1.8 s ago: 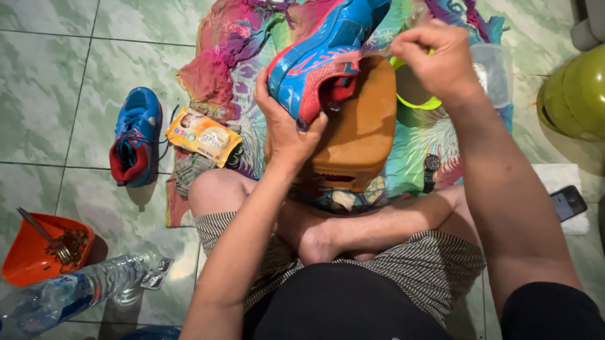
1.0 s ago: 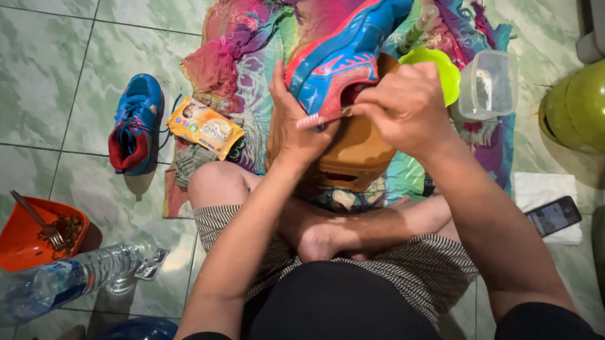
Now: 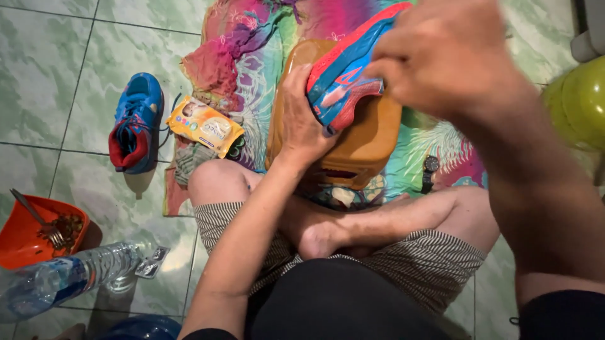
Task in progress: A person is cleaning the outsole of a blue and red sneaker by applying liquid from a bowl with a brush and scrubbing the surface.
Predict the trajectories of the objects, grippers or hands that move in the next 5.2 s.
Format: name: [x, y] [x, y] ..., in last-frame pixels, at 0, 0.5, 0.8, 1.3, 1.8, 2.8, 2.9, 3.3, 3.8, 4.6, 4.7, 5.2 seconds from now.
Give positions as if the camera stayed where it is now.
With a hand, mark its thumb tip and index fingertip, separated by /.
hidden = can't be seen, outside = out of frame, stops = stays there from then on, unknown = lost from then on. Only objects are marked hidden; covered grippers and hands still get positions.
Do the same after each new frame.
blue and red sneaker: [350, 66] [345, 58] [347, 54] [339, 45] [340, 46] [348, 58] [355, 62] [353, 66] [360, 72] [356, 65] [358, 68] [359, 70]
pink toothbrush: [355, 83] [386, 48] [382, 85] [370, 87] [363, 78] [423, 27] [401, 43] [362, 88] [375, 82] [358, 86] [342, 102] [377, 71]
left hand: [349, 109]/[306, 67] [344, 110]/[289, 65] [337, 115]/[291, 62] [318, 103]/[267, 60] [315, 104]/[270, 63] [327, 117]/[279, 67] [335, 117]/[289, 69] [334, 121]/[292, 69] [340, 127]/[303, 72] [338, 119]/[298, 70] [343, 119]/[301, 71] [336, 123]/[305, 72]
right hand: [372, 55]/[394, 66] [409, 39]/[414, 41] [395, 86]/[390, 88] [389, 93]/[383, 93] [383, 85]/[376, 84] [437, 48]/[439, 34] [420, 63]/[414, 46] [378, 106]/[371, 92] [390, 104]/[384, 89] [380, 108]/[375, 97] [366, 128]/[353, 119] [392, 91]/[390, 79]

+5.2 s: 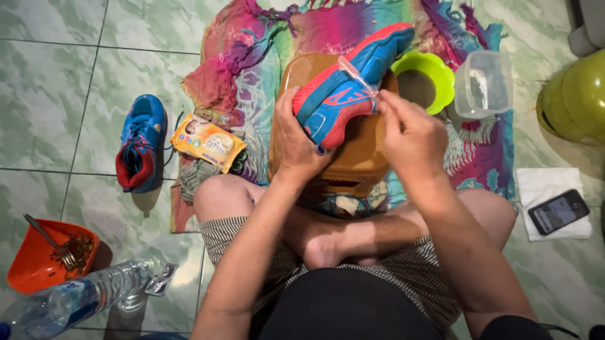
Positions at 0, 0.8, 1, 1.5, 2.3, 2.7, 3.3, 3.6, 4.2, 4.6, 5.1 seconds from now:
blue and red sneaker: [350, 85] [353, 89] [343, 83] [341, 88] [340, 87] [341, 89] [339, 86] [341, 84] [340, 84] [328, 73] [329, 73]
pink toothbrush: [367, 86] [374, 87] [407, 60] [353, 96] [335, 140] [348, 134] [378, 114] [396, 95] [400, 71] [376, 82] [383, 69]
left hand: [331, 137]/[297, 91] [338, 132]/[307, 93] [329, 134]/[288, 92] [327, 137]/[285, 93] [328, 137]/[284, 93] [327, 138]/[287, 93] [327, 134]/[283, 92] [327, 134]/[282, 91] [326, 135]/[279, 90] [312, 127]/[263, 91] [313, 127]/[265, 88]
right hand: [383, 105]/[380, 93] [389, 109]/[384, 96] [422, 84]/[422, 74] [369, 119]/[366, 105] [356, 152]/[350, 142] [380, 145]/[369, 136] [395, 130]/[390, 118] [412, 117]/[409, 106] [414, 91]/[413, 82] [393, 96]/[388, 88] [399, 83]/[394, 75]

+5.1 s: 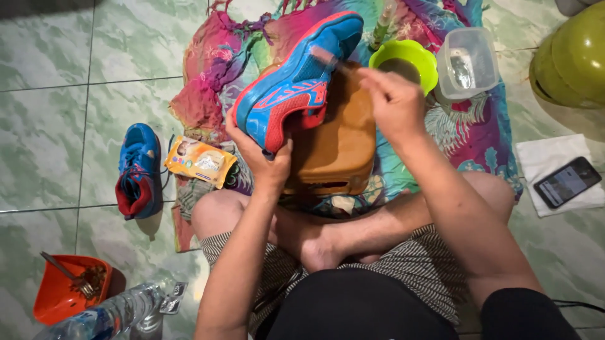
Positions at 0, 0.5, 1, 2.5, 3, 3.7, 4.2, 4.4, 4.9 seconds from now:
blue and red sneaker: [295, 81] [297, 79] [297, 77] [287, 100] [273, 117] [272, 118] [304, 86] [302, 81] [303, 87]
pink toothbrush: [347, 69] [357, 80] [338, 73] [477, 84] [478, 89] [478, 96] [477, 94] [477, 91] [481, 90]
left hand: [289, 135]/[234, 106] [287, 135]/[234, 106] [284, 132]/[233, 108] [291, 129]/[239, 106] [289, 132]/[226, 110] [290, 130]/[229, 112] [294, 134]/[249, 112] [290, 127]/[261, 120] [293, 131]/[248, 107]
right hand: [365, 81]/[358, 74] [374, 85]/[367, 79] [359, 76]/[352, 72] [483, 97]/[480, 88] [482, 98]/[480, 103] [477, 96]/[478, 106] [480, 110]/[471, 117] [483, 105]/[474, 114] [483, 113]/[473, 117]

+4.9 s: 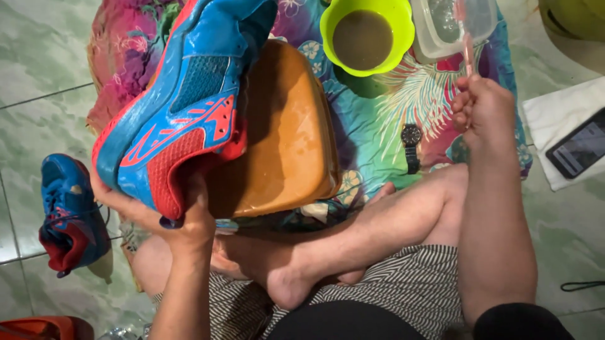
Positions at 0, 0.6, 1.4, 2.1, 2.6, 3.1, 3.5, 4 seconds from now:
blue and red sneaker: [187, 106] [187, 87] [176, 90] [242, 94] [197, 103] [188, 114] [168, 124] [169, 130]
pink toothbrush: [467, 45] [459, 44] [471, 40] [312, 133] [223, 179] [213, 157] [222, 136] [271, 92]
left hand: [189, 174]/[95, 163] [227, 124]/[133, 102] [297, 120]/[236, 81] [259, 174]/[144, 147] [212, 180]/[108, 162] [212, 174]/[100, 156] [193, 186]/[98, 164] [192, 182]/[97, 164]
right hand: [472, 77]/[458, 85] [472, 76]/[462, 82] [480, 69]/[467, 73] [353, 162]/[354, 133] [277, 194]/[259, 185] [273, 177]/[252, 165] [280, 163]/[266, 141] [320, 93]/[307, 79]

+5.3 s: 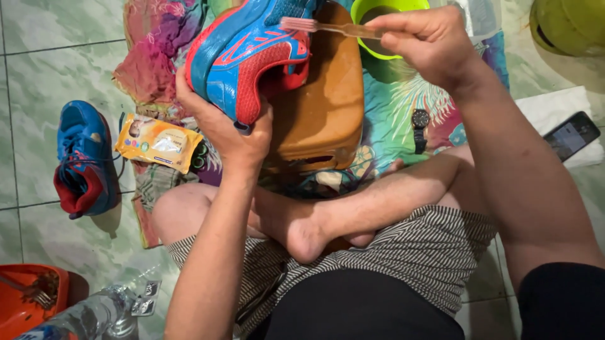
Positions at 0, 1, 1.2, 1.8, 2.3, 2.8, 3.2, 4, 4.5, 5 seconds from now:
blue and red sneaker: [253, 49] [253, 45] [254, 48] [254, 45] [254, 37] [259, 22] [273, 36] [275, 43] [281, 48] [281, 46]
pink toothbrush: [342, 29] [331, 30] [320, 43] [332, 23] [333, 14] outside outside [277, 81] [338, 41] [326, 55]
left hand: [259, 103]/[185, 66] [260, 102]/[185, 64] [262, 99]/[185, 62] [260, 99]/[186, 64] [262, 98]/[183, 64] [260, 99]/[184, 69] [267, 102]/[188, 60] [268, 105]/[194, 60] [271, 111]/[206, 63] [273, 109]/[202, 61]
right hand: [382, 38]/[372, 22] [370, 40]/[360, 27] [362, 51]/[352, 38] [375, 37]/[364, 24] [365, 52]/[361, 31] [365, 34]/[361, 11] [369, 30]/[360, 11] [321, 115]/[308, 95] [367, 74]/[361, 56] [359, 91]/[352, 72]

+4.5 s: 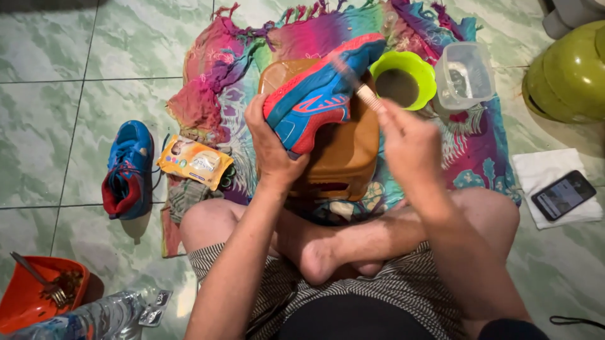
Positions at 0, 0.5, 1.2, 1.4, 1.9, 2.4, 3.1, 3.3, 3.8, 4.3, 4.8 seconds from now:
blue and red sneaker: [320, 93] [320, 91] [307, 76] [306, 73] [303, 89] [297, 92] [302, 77] [315, 67] [307, 66] [327, 71] [325, 72]
pink toothbrush: [363, 91] [354, 100] [383, 107] [482, 90] hidden hidden [478, 97] [474, 92] [484, 91] [401, 89] [372, 107]
left hand: [304, 139]/[264, 97] [305, 137]/[261, 96] [296, 129]/[243, 96] [294, 127]/[243, 99] [297, 126]/[250, 100] [299, 121]/[253, 94] [289, 115]/[232, 100] [291, 117]/[244, 93] [300, 114]/[256, 97] [317, 129]/[296, 102] [316, 127]/[296, 102]
right hand: [384, 116]/[380, 103] [377, 128]/[372, 114] [404, 142]/[402, 128] [482, 108]/[480, 97] [463, 90]/[491, 84] [478, 107]/[474, 104] [486, 112]/[482, 113] [483, 111]/[481, 110] [491, 115]/[488, 104] [422, 121]/[417, 103] [399, 131]/[390, 117]

